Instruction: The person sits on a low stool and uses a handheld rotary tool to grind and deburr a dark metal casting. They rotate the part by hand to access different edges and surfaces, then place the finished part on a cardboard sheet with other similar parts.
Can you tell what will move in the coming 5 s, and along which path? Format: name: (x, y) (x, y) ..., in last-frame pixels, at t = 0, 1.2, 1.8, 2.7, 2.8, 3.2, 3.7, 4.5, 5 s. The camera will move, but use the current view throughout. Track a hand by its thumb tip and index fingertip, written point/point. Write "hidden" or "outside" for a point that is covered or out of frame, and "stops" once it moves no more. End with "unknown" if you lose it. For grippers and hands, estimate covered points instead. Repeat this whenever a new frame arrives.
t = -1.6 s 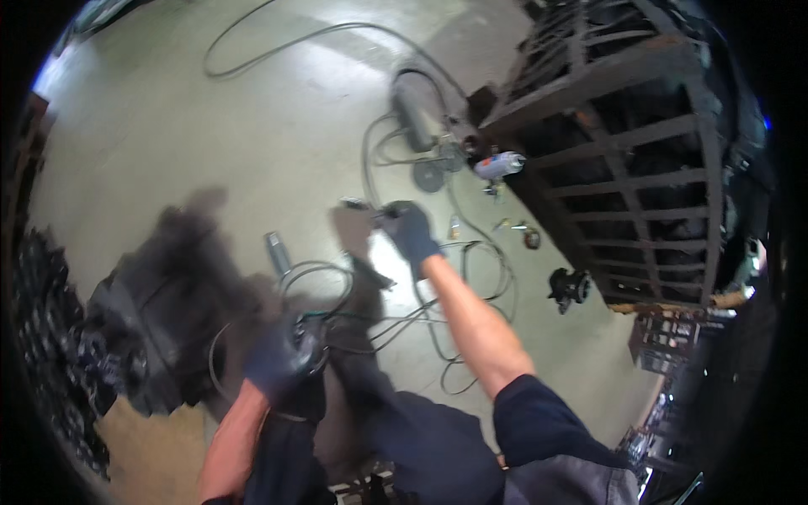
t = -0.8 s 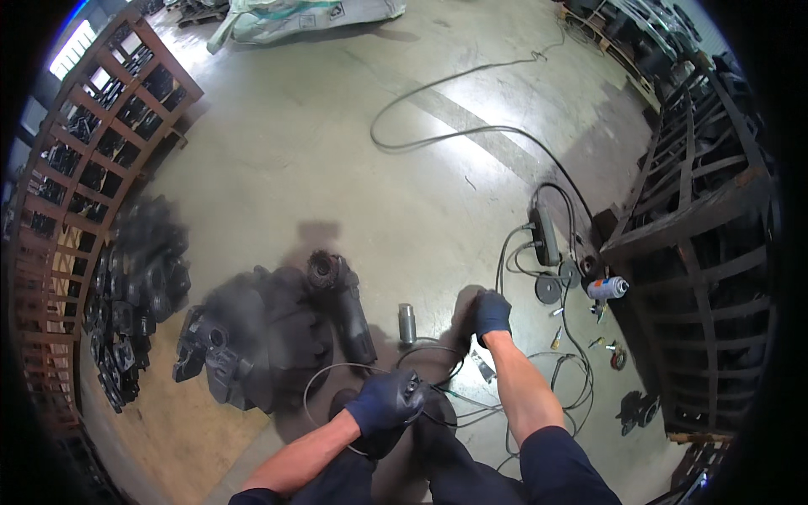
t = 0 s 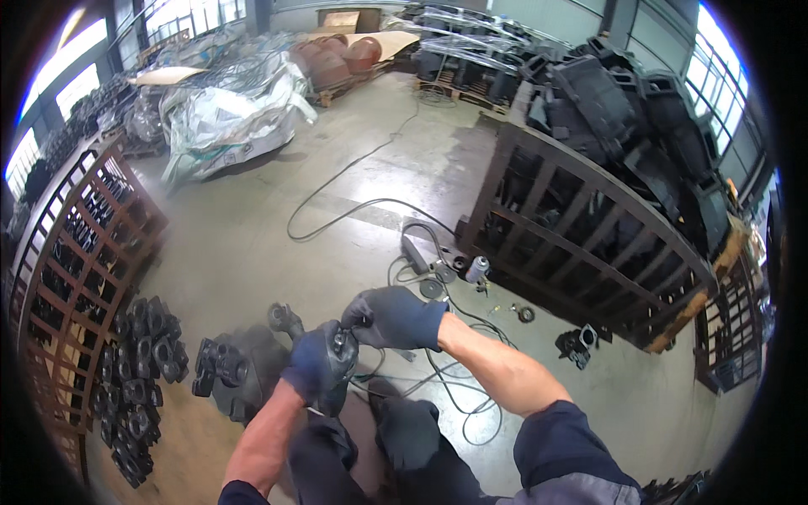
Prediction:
dark gray straight die grinder: (332, 379) (367, 454) (384, 452) (378, 477) (379, 478) (384, 476) (376, 478) (368, 486) (381, 468)
left hand: (351, 344)/(341, 342) (395, 417)/(383, 406) (415, 421)/(397, 418) (413, 441)/(391, 420) (412, 444)/(391, 423) (417, 445)/(396, 427) (404, 440)/(383, 431) (401, 460)/(394, 439) (390, 433)/(384, 431)
right hand: (360, 332)/(351, 322) (416, 444)/(396, 428) (402, 447)/(389, 432) (393, 470)/(378, 453) (394, 476)/(379, 459) (404, 485)/(385, 470) (438, 449)/(415, 403) (401, 428)/(402, 425) (426, 452)/(404, 430)

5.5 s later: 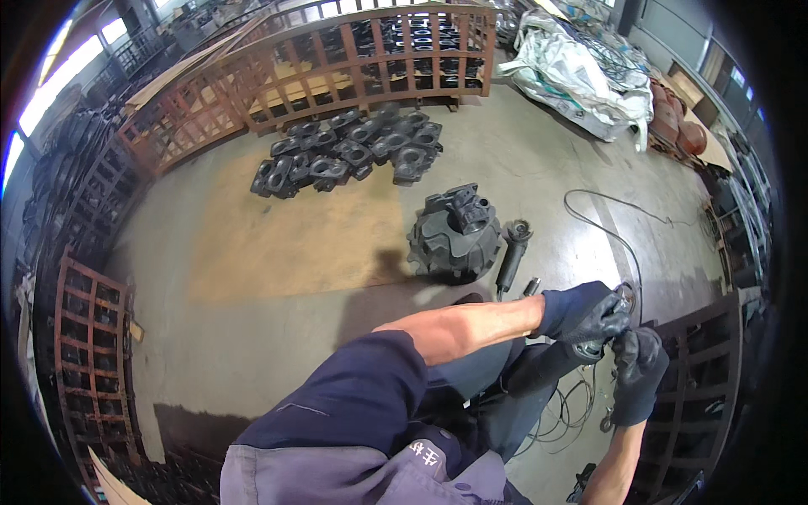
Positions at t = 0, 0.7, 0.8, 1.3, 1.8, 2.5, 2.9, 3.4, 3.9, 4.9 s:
dark gray straight die grinder: (568, 353) (561, 351) (566, 357) (558, 388) (571, 351) (572, 327) (570, 311) (570, 317) (572, 326) (539, 274)
small black hex key: hidden hidden hidden hidden hidden hidden hidden (587, 280) (576, 310) (561, 344)
left hand: (623, 325)/(611, 323) (627, 333)/(617, 325) (621, 337)/(611, 326) (610, 352)/(610, 339) (616, 330)/(622, 319) (609, 303)/(611, 292) (604, 296)/(614, 281) (596, 276)/(610, 264) (588, 291)/(593, 277) (555, 221)/(554, 246)
right hand: (628, 337)/(626, 338) (627, 351)/(626, 341) (627, 342)/(613, 348) (634, 361)/(604, 384) (609, 362)/(638, 325) (597, 316)/(625, 295) (596, 298)/(611, 275) (596, 311)/(614, 279) (601, 297)/(602, 289) (572, 330)/(571, 331)

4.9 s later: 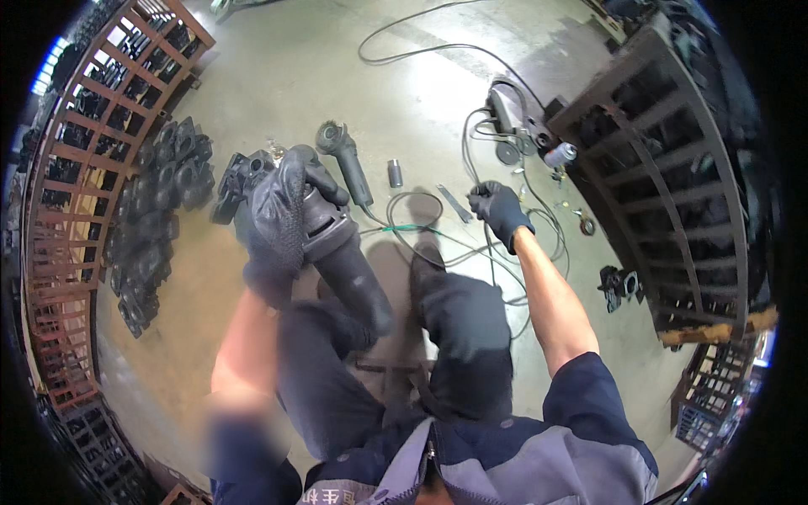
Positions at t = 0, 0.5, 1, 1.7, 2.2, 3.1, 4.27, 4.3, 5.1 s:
dark gray straight die grinder: (338, 250) (321, 162) (236, 154) (226, 170) (230, 167) (238, 154) (246, 158) (246, 158) (255, 136)
small black hex key: (473, 211) (443, 166) stops
left hand: (295, 160)/(327, 189) (297, 108)/(327, 126) (236, 189)/(264, 209) (223, 179)/(239, 210) (228, 163)/(241, 174) (247, 142)/(258, 156) (241, 131)/(247, 138) (240, 133)/(246, 140) (277, 164)/(285, 190)
right hand: (470, 199)/(472, 199) (366, 156)/(332, 200) (263, 153)/(257, 187) (257, 160)/(247, 180) (264, 157)/(255, 182) (261, 149)/(260, 169) (287, 167)/(280, 178) (286, 167)/(280, 180) (263, 117)/(254, 156)

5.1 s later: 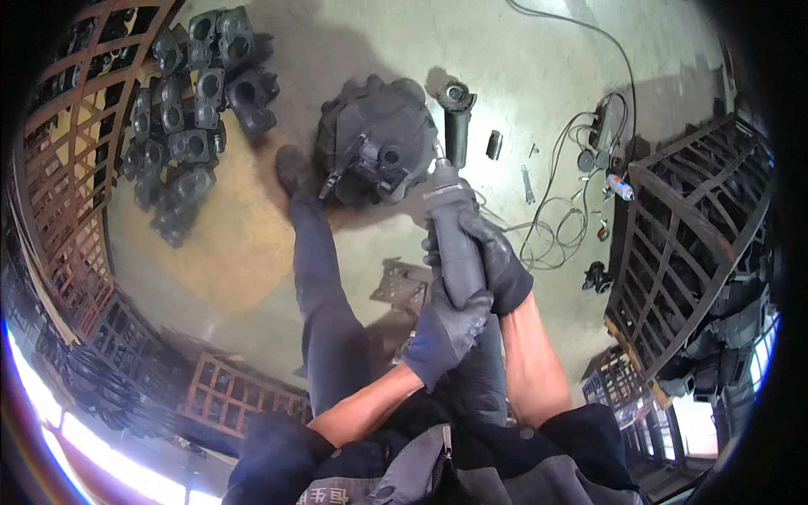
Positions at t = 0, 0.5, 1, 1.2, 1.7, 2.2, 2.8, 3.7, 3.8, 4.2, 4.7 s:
dark gray straight die grinder: (456, 234) (541, 202) (519, 152) (515, 150) (507, 152) stops
dark metal casting with flanged bore: (372, 162) (372, 162) (371, 148) (368, 149) (367, 154) (386, 166) (385, 178) (382, 168) (378, 170) (378, 168) (389, 159)
short steel cylinder: (494, 144) (494, 144) (494, 144) (494, 144) (494, 144) (494, 144) (489, 144) (499, 150) (501, 151) (507, 155) (457, 198)
left hand: (486, 297)/(471, 287) (351, 157)/(343, 147) (359, 157)/(356, 131) (350, 142)/(346, 133) (347, 145)/(339, 143) (381, 165)/(367, 154) (376, 169)/(367, 154) (362, 155)/(360, 156) (354, 159)/(359, 157) (353, 158)/(355, 154) (361, 151)/(357, 143)
right hand: (469, 216)/(435, 224) (540, 195)/(537, 186) (514, 139)/(518, 139) (511, 138)/(514, 138) (507, 140)/(513, 137) (520, 170)/(528, 165) (487, 155)/(496, 145) (490, 134)/(498, 134) (490, 136)/(497, 134) (520, 154)/(515, 142) (443, 188)/(437, 166)

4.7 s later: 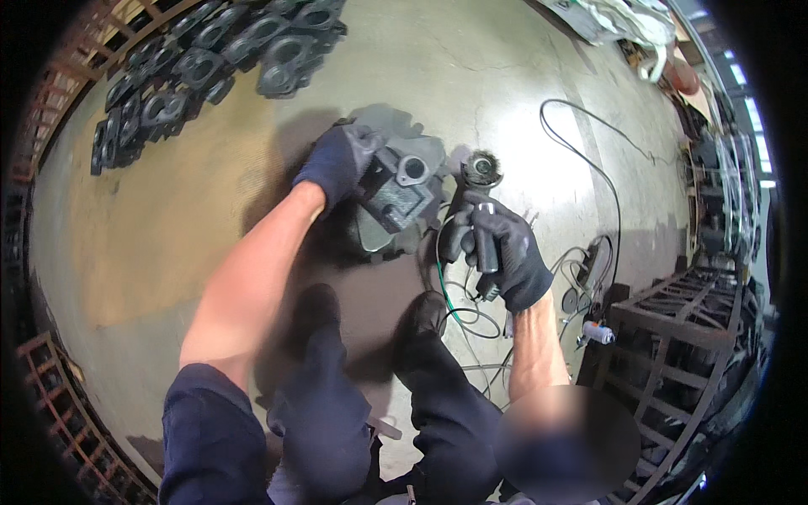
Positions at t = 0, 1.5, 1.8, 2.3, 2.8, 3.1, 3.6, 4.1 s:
short steel cylinder: (486, 240) (414, 165) (401, 166) hidden hidden hidden hidden (473, 306)
left hand: (384, 139)/(375, 139) (390, 137)/(393, 126) (381, 137)/(377, 127) (382, 135)/(384, 130) (382, 143)/(376, 146) (382, 142)/(379, 146) (372, 146)/(362, 151) (392, 166)/(382, 158)
right hand: (480, 211)/(467, 197) (411, 116)/(422, 140) (400, 102)/(408, 142) (393, 118)/(403, 141) (395, 129)/(400, 135) (393, 136)/(394, 122) (528, 159)/(521, 191) (478, 252)/(476, 251)

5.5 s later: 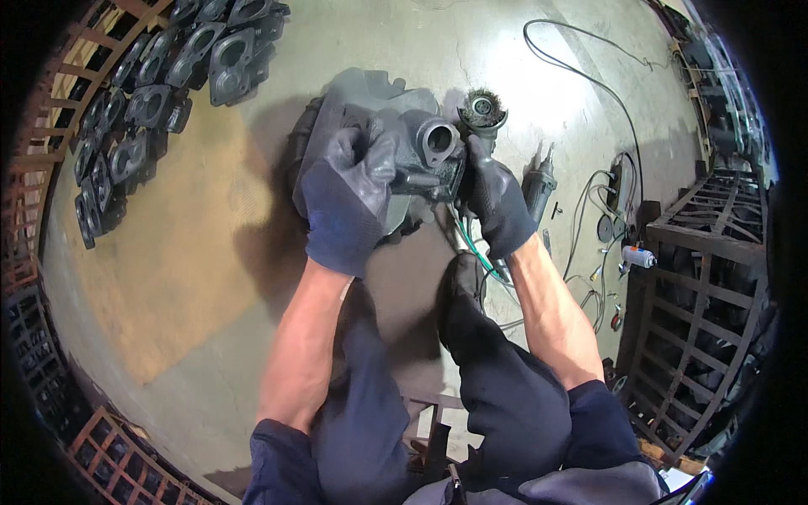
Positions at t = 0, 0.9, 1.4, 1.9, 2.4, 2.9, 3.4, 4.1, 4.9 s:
dark metal casting with flanged bore: (407, 154) (473, 141) (495, 150) (490, 152) (500, 150) (499, 148) (593, 171) (437, 184) (438, 213)
left hand: (392, 140)/(385, 138) (339, 105)/(343, 115) (333, 97)/(338, 103) (333, 87)/(330, 90) (360, 81)/(342, 87) (423, 106)/(384, 95) (414, 154)/(419, 99) (328, 159)/(330, 119) (363, 291)/(328, 208)
right hand: (465, 169)/(470, 127) (445, 173)/(422, 169) (426, 194)/(402, 192) (434, 203)/(400, 181) (435, 214)/(392, 185) (388, 241)/(350, 224) (445, 94)/(426, 86) (424, 145)/(410, 120) (524, 206)/(531, 211)

